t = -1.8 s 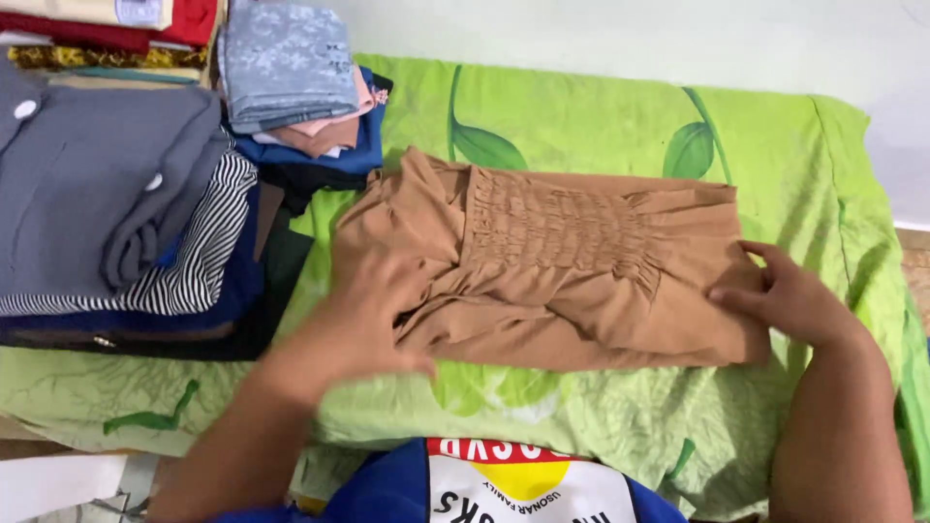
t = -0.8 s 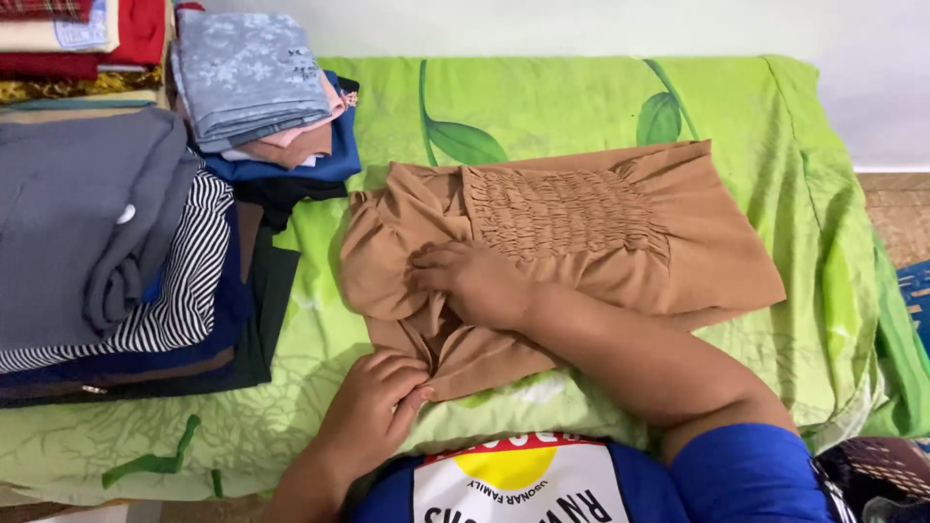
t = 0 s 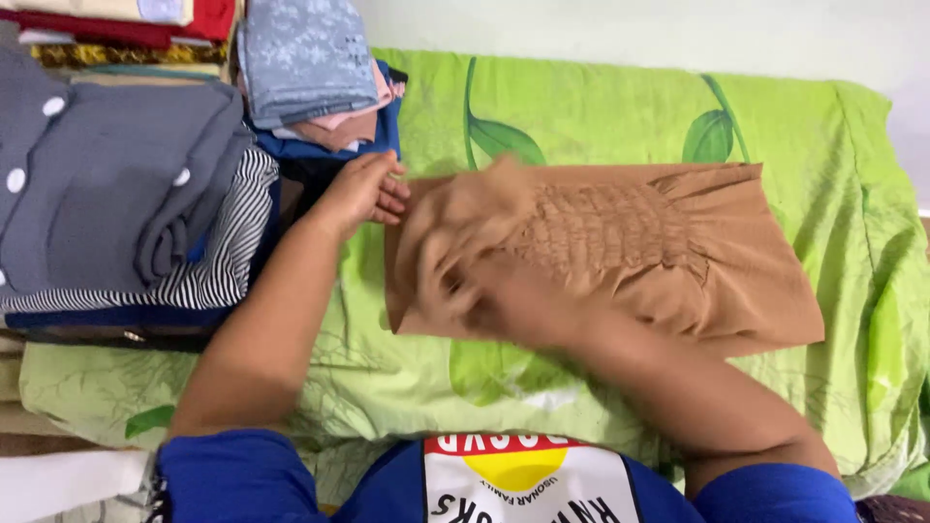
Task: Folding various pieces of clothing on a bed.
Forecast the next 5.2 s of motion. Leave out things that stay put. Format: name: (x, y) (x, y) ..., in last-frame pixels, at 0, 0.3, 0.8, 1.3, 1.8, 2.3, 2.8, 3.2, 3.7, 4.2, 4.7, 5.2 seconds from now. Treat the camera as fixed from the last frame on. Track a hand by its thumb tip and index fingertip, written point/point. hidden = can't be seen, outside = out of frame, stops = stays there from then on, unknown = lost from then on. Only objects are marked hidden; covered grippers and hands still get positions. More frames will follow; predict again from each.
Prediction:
tan smocked dress: (596, 259) (602, 260) (608, 265) (606, 250) (604, 250) (569, 256) (526, 243) (534, 242) (539, 247) (544, 254) (507, 253) (507, 254)
left hand: (399, 175)/(408, 189) (471, 208)/(435, 160) (442, 190)/(441, 159) (509, 351)/(539, 244) (505, 349)/(525, 243) (670, 438)/(679, 344) (615, 359)/(600, 343) (577, 335)/(558, 314) (576, 361)/(573, 272) (625, 223)/(639, 203) (421, 233)/(418, 192) (489, 285)/(470, 192)
right hand: (475, 310)/(460, 276) (452, 355)/(439, 298) (513, 231)/(518, 177) (620, 258)/(639, 204) (789, 278)/(807, 261) (736, 258)/(723, 213) (617, 297)/(596, 254) (603, 312)/(591, 292) (640, 264)/(654, 228) (666, 226)/(656, 223) (613, 248)/(627, 208) (535, 252)/(560, 197)

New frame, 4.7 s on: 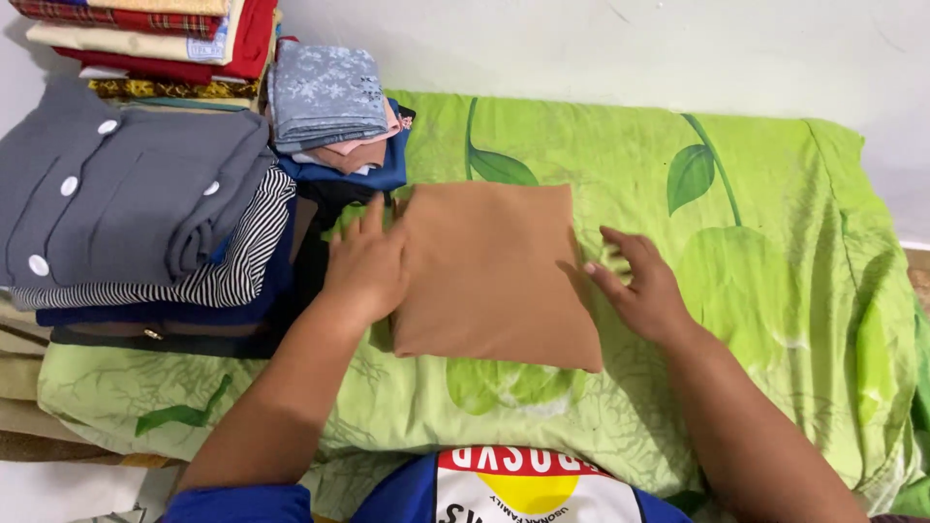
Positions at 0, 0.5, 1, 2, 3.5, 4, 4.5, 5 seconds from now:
tan smocked dress: (494, 273) (494, 273) (505, 274) (507, 249) (518, 276) (509, 279) stops
left hand: (414, 255)/(412, 218) (477, 302)/(460, 218) (497, 315)/(469, 300) (437, 210)/(442, 202) (509, 245)/(511, 169) (498, 223)/(505, 195) (498, 267)/(510, 248) (519, 273)/(519, 246)
right hand: (590, 267)/(602, 231) (518, 271)/(541, 221) (560, 269)/(556, 252) (503, 354)/(486, 312) (552, 230)/(559, 199) (528, 270)/(498, 221) (563, 184)/(571, 177) (564, 198)/(559, 191)

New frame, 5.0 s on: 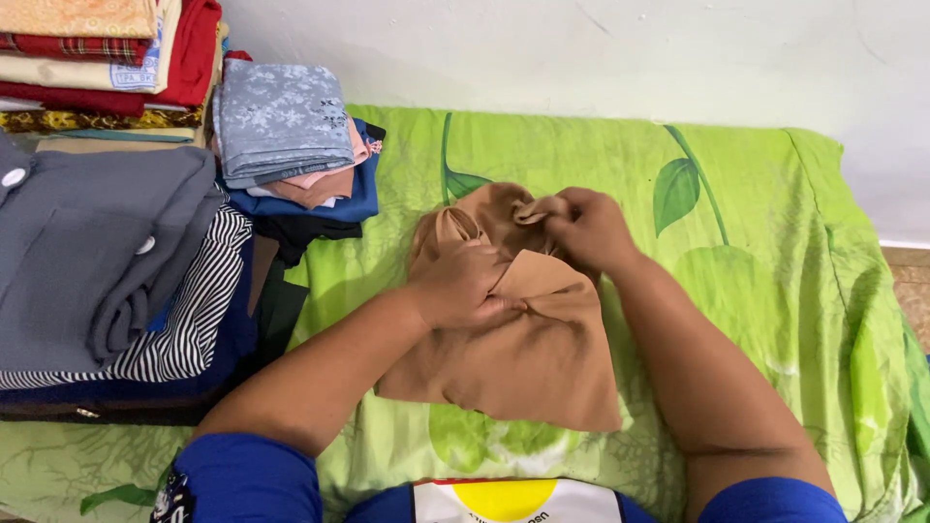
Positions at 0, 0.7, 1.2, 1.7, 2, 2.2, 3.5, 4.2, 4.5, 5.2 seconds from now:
tan smocked dress: (506, 317) (507, 307) (507, 323) (512, 291) (525, 296) (540, 299) (138, 220) stops
left hand: (511, 309)/(510, 279) (553, 190)/(531, 195) (529, 310)/(526, 241) (470, 240)/(431, 195) (455, 283)/(457, 271) (490, 287)/(496, 282) (102, 176)/(90, 133) (255, 251)/(185, 164) (524, 417)/(535, 338) outside
right hand: (555, 223)/(550, 215) (584, 210)/(580, 242) (518, 264)/(530, 232) (552, 261)/(572, 230) (627, 301)/(632, 288) (607, 283)/(583, 290) (105, 198)/(89, 118) (287, 342)/(294, 271) (475, 439)/(459, 380) outside

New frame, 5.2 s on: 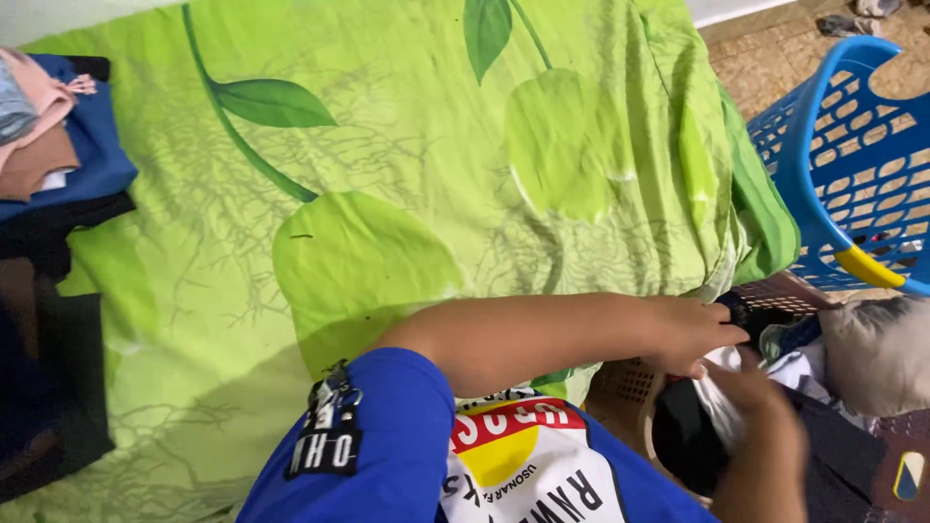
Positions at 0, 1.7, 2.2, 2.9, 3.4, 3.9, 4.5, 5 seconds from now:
dark red hoodie: hidden (716, 144) (430, 178) (438, 185) (430, 193) (450, 189) (642, 282) (403, 154)
white cloth: (721, 389) hidden hidden (780, 180) (683, 190) (717, 207) stops
left hand: (693, 376)/(743, 337) (649, 30)/(661, 55) (274, 72)/(310, 85) (328, 162)/(317, 140) (336, 145)/(315, 145) (364, 141)/(367, 105) (489, 423)/(562, 265) (4, 238)/(71, 177)

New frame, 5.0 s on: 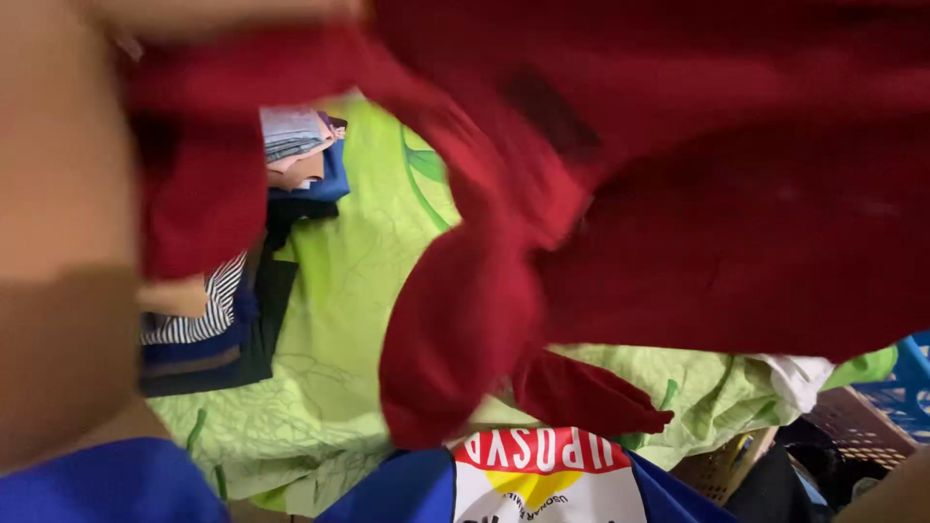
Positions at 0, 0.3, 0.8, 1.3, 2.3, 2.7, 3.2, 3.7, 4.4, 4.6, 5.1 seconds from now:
dark red hoodie: (610, 174) (506, 85) (526, 221) (503, 213) (509, 242) (533, 214) (528, 223) (528, 223) (520, 200) (523, 172) (528, 160)
left hand: (417, 170)/(442, 151) (399, 218)/(416, 201) (447, 374)/(458, 349) (454, 394)/(456, 350) (415, 166)/(373, 160) (450, 89)/(427, 95) (495, 210)/(485, 163) (455, 379)/(440, 294) (363, 287)/(396, 265) (385, 121)/(387, 129) (427, 176)/(422, 181)

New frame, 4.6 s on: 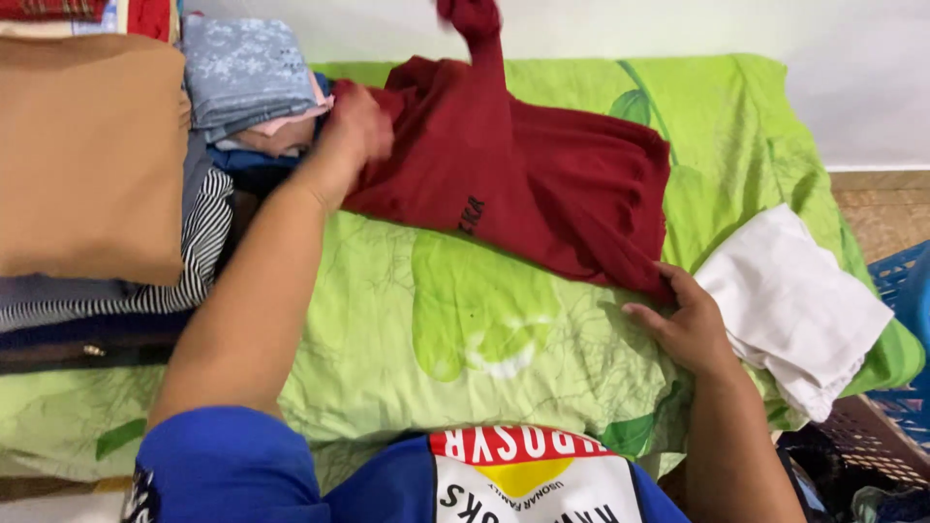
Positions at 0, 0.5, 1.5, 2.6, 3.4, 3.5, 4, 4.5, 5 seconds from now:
dark red hoodie: (509, 174) (516, 163) (462, 196) (493, 203) (491, 199) (498, 201) (498, 201) (508, 210) (484, 232)
left hand: (369, 115)/(373, 124) (411, 173)/(407, 178) (395, 244)/(385, 237) (391, 237)/(384, 227) (394, 247)/(394, 245) (422, 249)/(419, 241) (448, 253)/(424, 252) (440, 112)/(426, 115) (399, 237)/(395, 214)
right hand: (633, 303)/(646, 267) (708, 186)/(704, 179) (470, 209)/(452, 185) (632, 232)/(622, 194) (646, 271)/(637, 250) (618, 246)/(608, 230) (563, 228)/(552, 196) (643, 179)/(636, 156) (663, 218)/(648, 218)

